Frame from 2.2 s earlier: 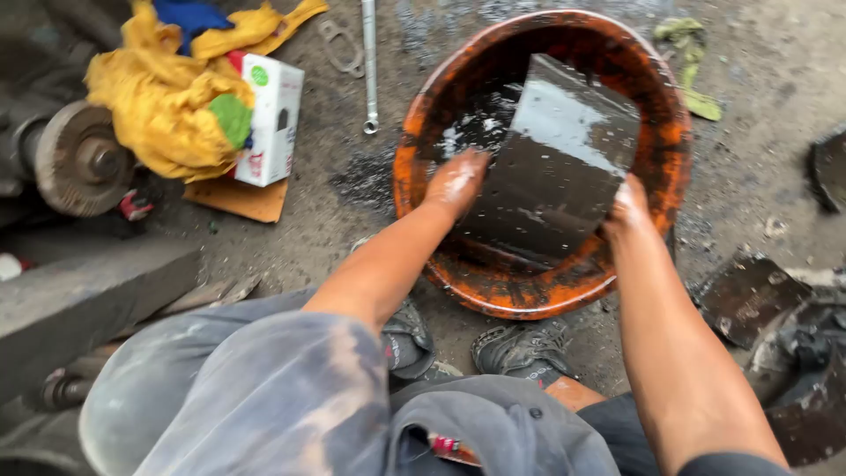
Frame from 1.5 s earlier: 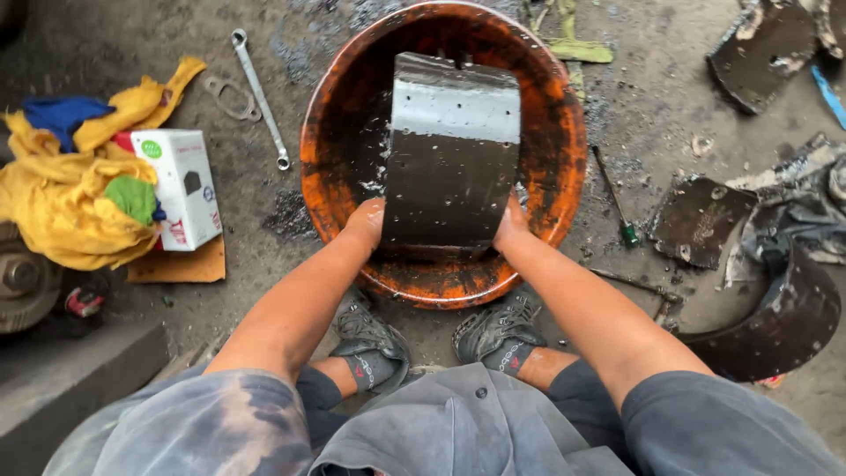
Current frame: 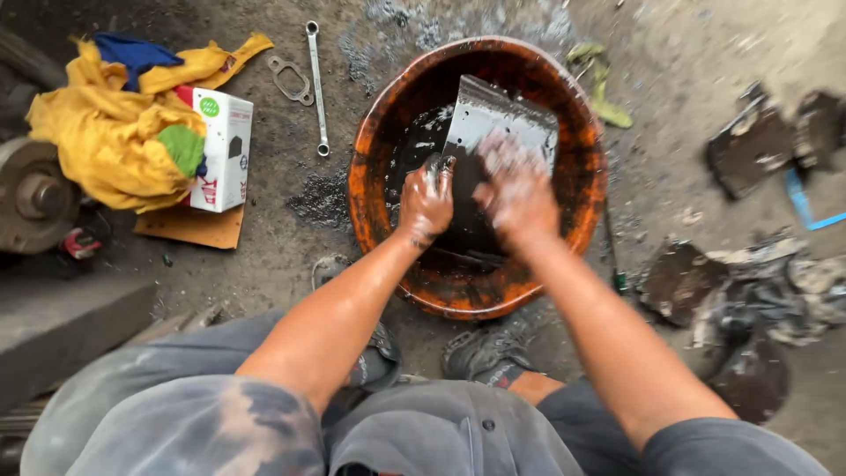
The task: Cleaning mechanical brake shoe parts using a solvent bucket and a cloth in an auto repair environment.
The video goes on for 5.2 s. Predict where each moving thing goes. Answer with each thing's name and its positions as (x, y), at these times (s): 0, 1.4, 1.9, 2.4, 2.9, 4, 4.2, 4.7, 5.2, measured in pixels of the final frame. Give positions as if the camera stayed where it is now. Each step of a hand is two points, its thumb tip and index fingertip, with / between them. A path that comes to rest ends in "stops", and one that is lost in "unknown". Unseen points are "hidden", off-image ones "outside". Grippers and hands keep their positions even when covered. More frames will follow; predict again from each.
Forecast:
curved metal brake shoe: (494, 169) (492, 177) (481, 175) (496, 176) (491, 179) (486, 177) (482, 197) (476, 181) (483, 182)
small dark sandpaper piece: hidden hidden hidden hidden hidden hidden (471, 202) (534, 163) (513, 224)
left hand: (446, 167)/(449, 167) (446, 169)/(453, 150) (449, 150)/(443, 161) (455, 148)/(447, 156) (438, 162)/(439, 153) (404, 230)/(400, 199) (398, 224)/(399, 200) (404, 206)/(405, 216) (404, 209)/(404, 198)
right hand: (476, 191)/(491, 145) (515, 138)/(549, 106) (491, 125)/(484, 86) (479, 133)/(479, 79) (485, 101)/(506, 76) (411, 226)/(413, 176) (450, 156)/(450, 125) (530, 152)/(545, 123) (529, 189)/(566, 159)

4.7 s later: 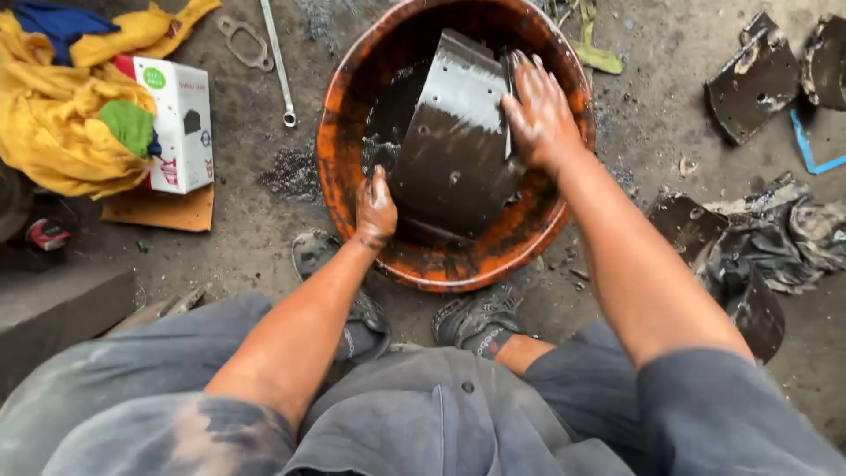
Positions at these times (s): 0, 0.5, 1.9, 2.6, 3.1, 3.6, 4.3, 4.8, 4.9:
curved metal brake shoe: (457, 139) (464, 138) (446, 150) (431, 134) (462, 130) (435, 136) (440, 137) (418, 137) (459, 118)
small dark sandpaper piece: (513, 112) (496, 181) (443, 215) (462, 179) (475, 143) (487, 107) (452, 148) (420, 184) (413, 192)
left hand: (384, 174)/(388, 184) (385, 177)/(383, 165) (386, 131)/(378, 130) (374, 111)/(368, 115) (386, 120)/(396, 99) (373, 117)/(369, 98) (350, 110)/(359, 93) (335, 95)/(350, 79) (335, 88)/(382, 86)
right hand: (506, 100)/(521, 66) (509, 142)/(546, 104) (423, 182)/(432, 107) (479, 168)/(465, 128) (422, 211)/(454, 140) (487, 76)/(523, 58) (492, 71)/(490, 40) (466, 79)/(466, 51) (394, 146)/(380, 116)

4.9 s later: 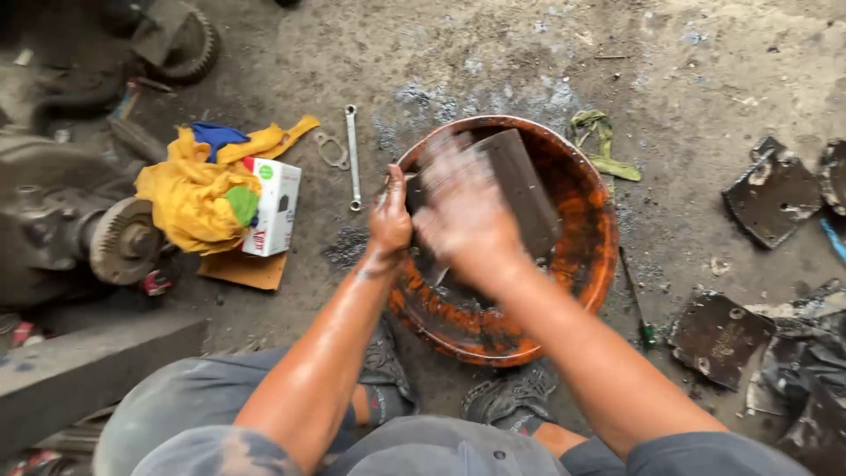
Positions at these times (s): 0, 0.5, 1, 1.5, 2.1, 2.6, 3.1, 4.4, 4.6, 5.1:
curved metal brake shoe: (486, 201) (467, 214) (478, 216) (473, 212) (477, 198) (470, 190) (470, 205) (487, 204) (483, 208) (484, 216)
small dark sandpaper piece: (442, 258) hidden hidden hidden hidden hidden hidden (448, 260) (455, 253) (473, 236)
left hand: (388, 172)/(426, 175) (362, 179)/(409, 162) (370, 175)/(424, 166) (357, 178)/(420, 160) (436, 188)/(458, 181) (409, 188)/(419, 189) (395, 191)/(424, 206) (386, 172)/(418, 171) (384, 175)/(420, 182) (393, 178)/(431, 173)
right hand: (429, 219)/(419, 193) (421, 252)/(408, 193) (430, 247)/(421, 191) (422, 259)/(396, 205) (436, 232)/(421, 168) (510, 180)/(517, 145) (512, 154)/(512, 120) (425, 212)/(425, 151) (435, 300)/(420, 245) (466, 275)/(506, 201)

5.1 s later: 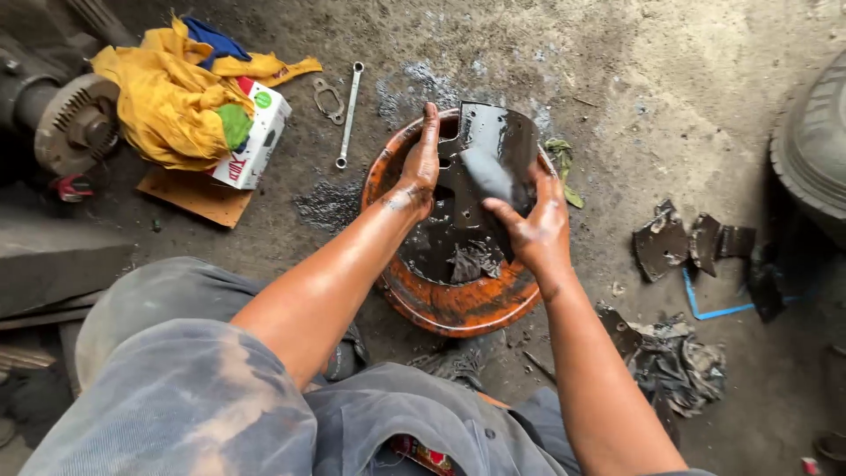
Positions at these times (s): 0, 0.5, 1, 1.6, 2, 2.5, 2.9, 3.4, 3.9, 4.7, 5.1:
curved metal brake shoe: (486, 175) (482, 177) (492, 177) (496, 173) (491, 166) (488, 169) (480, 179) (474, 173) (481, 170) (479, 195) (474, 197)
small dark sandpaper piece: (494, 177) (514, 163) (480, 151) (460, 182) (465, 148) (546, 166) (532, 177) (527, 194) (539, 148) (527, 197) (521, 223)
left hand: (429, 106)/(440, 127) (432, 116)/(450, 155) (435, 118)/(461, 133) (421, 116)/(462, 125) (415, 119)/(460, 130) (455, 127)/(463, 140) (437, 129)/(433, 131) (441, 115)/(447, 136) (435, 121)/(437, 139) (491, 172)/(478, 143) (444, 160)/(433, 165)
right hand: (480, 210)/(529, 155) (512, 193)/(518, 171) (474, 184)/(485, 153) (493, 200)/(458, 180) (496, 180)/(471, 148) (540, 183)/(544, 173) (533, 178)/(525, 170) (532, 188)/(521, 185) (520, 187)/(533, 159) (513, 215)/(537, 180) (497, 231)/(507, 221)

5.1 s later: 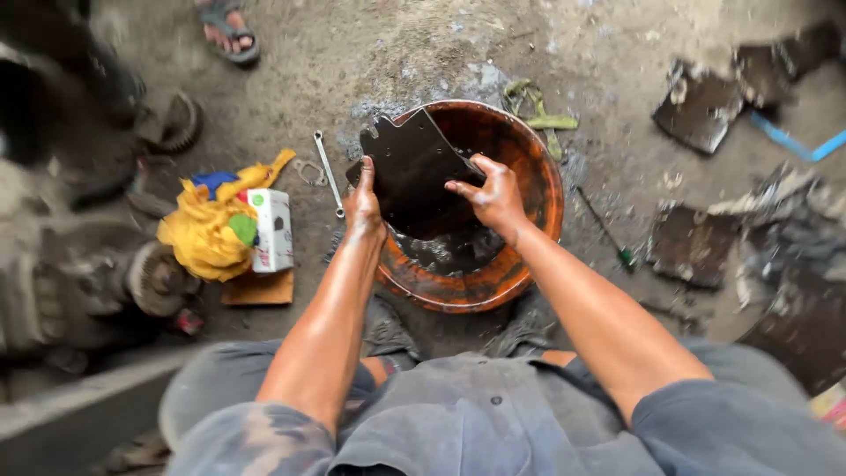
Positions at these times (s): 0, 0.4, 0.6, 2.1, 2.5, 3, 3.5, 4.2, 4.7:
curved metal brake shoe: (416, 172) (435, 186) (444, 167) (416, 166) (411, 170) (414, 173) (416, 178) (420, 179) (405, 174)
small dark sandpaper piece: (469, 168) hidden hidden (419, 233) (428, 231) (470, 185) (409, 226) (411, 214) (436, 139)
left hand: (367, 160)/(376, 166) (362, 136)/(362, 135) (341, 134)/(358, 141) (310, 154)/(328, 166) (313, 158)/(330, 175) (317, 158)/(339, 174) (317, 169)/(340, 182) (323, 182)/(345, 196) (353, 177)/(358, 180)
right hand: (449, 190)/(458, 173) (423, 241)/(429, 221) (434, 212)/(442, 185) (443, 248)/(414, 222) (438, 242)/(429, 215) (483, 216)/(466, 194) (432, 229)/(406, 215) (421, 216)/(413, 205) (454, 141)/(446, 137)

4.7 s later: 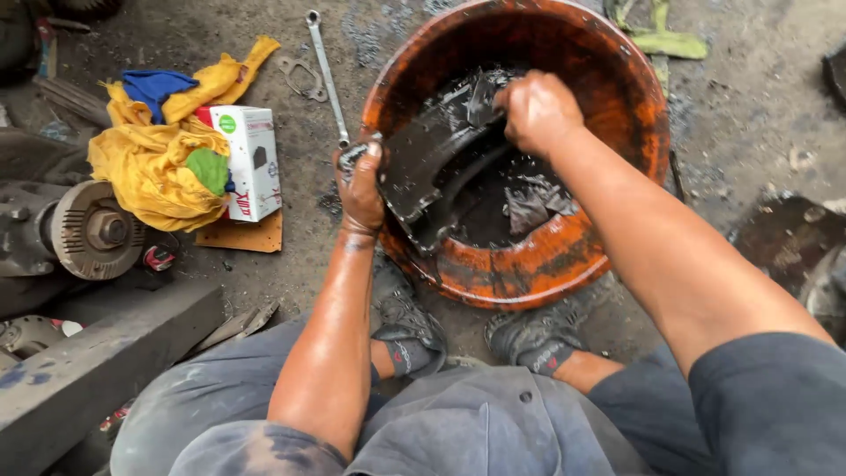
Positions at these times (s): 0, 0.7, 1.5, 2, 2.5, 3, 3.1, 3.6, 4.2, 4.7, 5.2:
curved metal brake shoe: (443, 156) (503, 161) (520, 175) (517, 171) (526, 165) (500, 182) (500, 182) (500, 182) (503, 185) (519, 162) (524, 156)
small dark sandpaper piece: (489, 100) (519, 126) (436, 187) (437, 154) (446, 159) (474, 153) (470, 155) (467, 167) (547, 127) (446, 154) (435, 155)
left hand: (373, 150)/(378, 150) (417, 156)/(428, 144) (389, 129)/(401, 128) (386, 133)/(402, 134) (379, 127)/(390, 127) (365, 123)/(397, 105) (391, 120)/(402, 108) (476, 195)/(453, 156) (437, 202)/(391, 170) (438, 198)/(389, 167) (441, 192)/(399, 160)
right hand: (514, 111)/(503, 100) (538, 145)/(536, 144) (450, 184)/(435, 184) (442, 154)/(440, 143) (446, 172)/(446, 160) (480, 148)/(479, 133) (483, 155)/(480, 136) (482, 183)/(485, 163) (550, 137)/(552, 113) (463, 158)/(441, 138) (438, 167)/(433, 137)

